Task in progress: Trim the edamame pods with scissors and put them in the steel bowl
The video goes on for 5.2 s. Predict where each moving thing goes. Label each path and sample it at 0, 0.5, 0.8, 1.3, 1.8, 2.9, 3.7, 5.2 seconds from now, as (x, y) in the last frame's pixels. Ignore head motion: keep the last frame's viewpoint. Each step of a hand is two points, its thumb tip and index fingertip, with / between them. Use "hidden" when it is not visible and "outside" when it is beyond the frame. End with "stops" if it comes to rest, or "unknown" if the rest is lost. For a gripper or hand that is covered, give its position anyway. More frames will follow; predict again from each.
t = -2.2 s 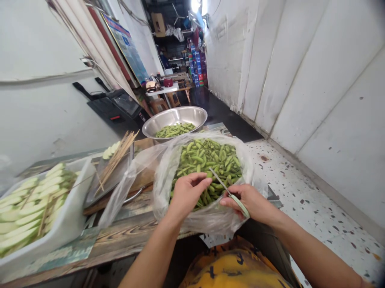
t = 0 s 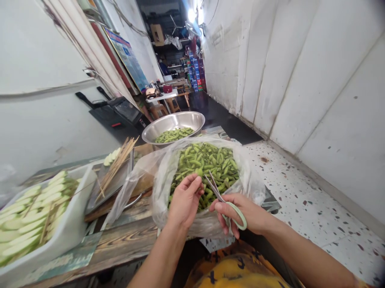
scissors with pale green handles: (224, 204) (223, 191) (236, 187) (236, 192) (225, 196) (223, 196) (229, 196) (227, 194)
green edamame pod: hidden hidden hidden (203, 177) (203, 179) (200, 183) (160, 119) hidden
left hand: (202, 177)/(198, 176) (199, 178)/(195, 176) (198, 179)/(197, 174) (208, 177)/(209, 177) (212, 179)/(209, 184) (206, 175)/(200, 181) (149, 108)/(145, 110) (209, 184)/(212, 180)
right hand: (214, 207)/(219, 218) (212, 189)/(214, 199) (230, 181)/(222, 192) (228, 187)/(222, 198) (213, 200)/(217, 206) (211, 199)/(224, 212) (218, 198)/(219, 207) (216, 198)/(222, 207)

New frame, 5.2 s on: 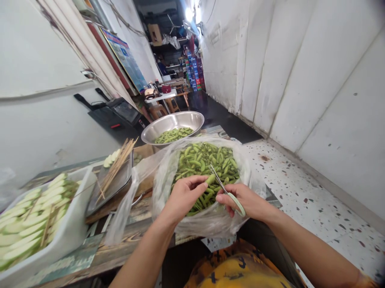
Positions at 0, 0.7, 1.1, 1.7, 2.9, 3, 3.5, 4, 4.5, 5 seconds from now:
green edamame pod: (209, 181) (203, 180) (182, 165) hidden hidden hidden hidden hidden hidden hidden
green edamame pod: hidden hidden hidden (206, 169) (199, 176) (198, 176) hidden hidden hidden hidden
green edamame pod: hidden hidden hidden hidden hidden hidden hidden (202, 168) (203, 177) (200, 178)
left hand: (209, 184)/(211, 180) (209, 181)/(205, 183) (189, 169)/(190, 168) (208, 172)/(206, 172) (208, 172)/(204, 179) (207, 171)/(204, 179) (207, 165)/(202, 167) (205, 169)/(204, 173) (208, 178)/(206, 183) (207, 171)/(201, 177)
right hand: (216, 198)/(223, 206) (213, 201)/(222, 210) (218, 191)/(220, 200) (218, 192)/(221, 199) (211, 193)/(214, 205) (212, 194)/(217, 205) (216, 192)/(215, 203) (216, 193)/(218, 203) (212, 193)/(224, 203) (210, 199)/(217, 207)

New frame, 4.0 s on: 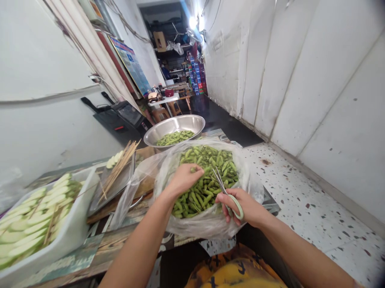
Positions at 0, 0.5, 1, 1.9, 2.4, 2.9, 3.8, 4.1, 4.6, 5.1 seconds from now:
scissors with pale green handles: (227, 195) (224, 193) (222, 198) (221, 197) (222, 195) (225, 200) (222, 194) (214, 193) (210, 206) (219, 200)
green edamame pod: (202, 170) (202, 179) (200, 180) (206, 184) (205, 187) hidden hidden hidden hidden hidden
green edamame pod: hidden hidden hidden hidden hidden hidden (204, 173) (199, 180) (190, 190) (190, 184)
left hand: (205, 171)/(204, 175) (207, 181)/(205, 185) (206, 174)/(201, 179) (211, 178)/(206, 185) (211, 179)/(207, 187) (171, 120)/(162, 120) (204, 178)/(206, 177) (199, 184)/(201, 184) (196, 185)/(192, 185) (194, 181)/(189, 183)
right hand: (215, 195)/(217, 205) (211, 195)/(223, 206) (209, 201)/(215, 209) (210, 196)/(212, 207) (210, 195)/(215, 207) (214, 201)/(217, 210) (208, 195)/(213, 202) (200, 196)/(215, 207) (198, 208)/(203, 214) (207, 200)/(212, 212)

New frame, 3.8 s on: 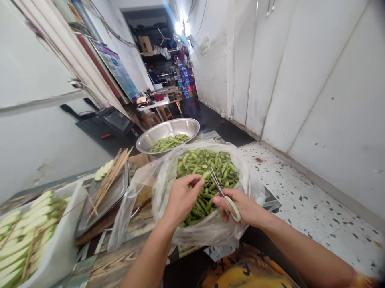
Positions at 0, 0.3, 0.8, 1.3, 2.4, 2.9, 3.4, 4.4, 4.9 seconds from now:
scissors with pale green handles: (224, 197) (217, 197) (214, 210) (222, 203) (220, 197) (218, 198) (219, 199) stops
green edamame pod: (205, 177) (200, 184) (192, 196) (191, 189) hidden hidden hidden hidden hidden
left hand: (205, 182)/(206, 180) (200, 189)/(201, 188) (197, 190)/(193, 191) (195, 186)/(189, 188) (207, 189)/(201, 190) (204, 190)/(196, 193) (208, 192)/(199, 194) (204, 185)/(196, 188) (206, 189)/(197, 190)
right hand: (211, 199)/(216, 206) (203, 201)/(218, 210) (202, 214)/(207, 219) (210, 204)/(216, 216) (207, 203)/(217, 210) (205, 206)/(213, 210) (207, 207)/(220, 213) (208, 202)/(212, 211) (208, 208)/(219, 216)

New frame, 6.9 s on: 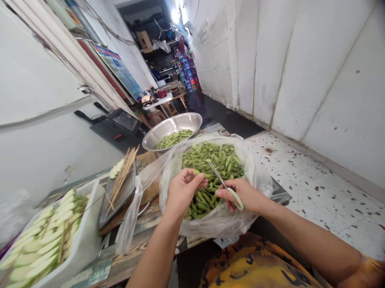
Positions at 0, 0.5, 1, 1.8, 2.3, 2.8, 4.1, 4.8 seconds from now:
green edamame pod: hidden hidden hidden (201, 169) (205, 176) (196, 178) hidden hidden
left hand: (206, 174)/(200, 176) (206, 175)/(197, 179) (191, 162)/(193, 161) (202, 172)/(198, 172) (209, 175)/(204, 183) (209, 173)/(203, 177) (193, 167)/(191, 164) (202, 167)/(201, 166)

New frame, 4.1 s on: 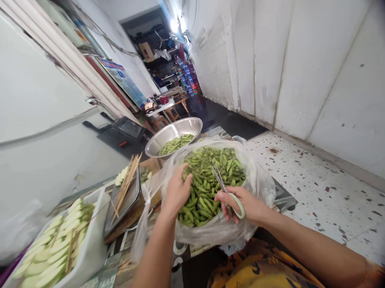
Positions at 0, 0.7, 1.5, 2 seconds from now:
green edamame pod: (185, 173) (191, 176) (191, 180) (193, 181)
left hand: (194, 172)/(192, 170) (202, 173)/(202, 171) (202, 175)/(197, 180) (205, 177)/(196, 183)
right hand: (215, 193)/(216, 202) (214, 197)/(222, 209) (212, 196)/(219, 208) (208, 201)/(216, 209)

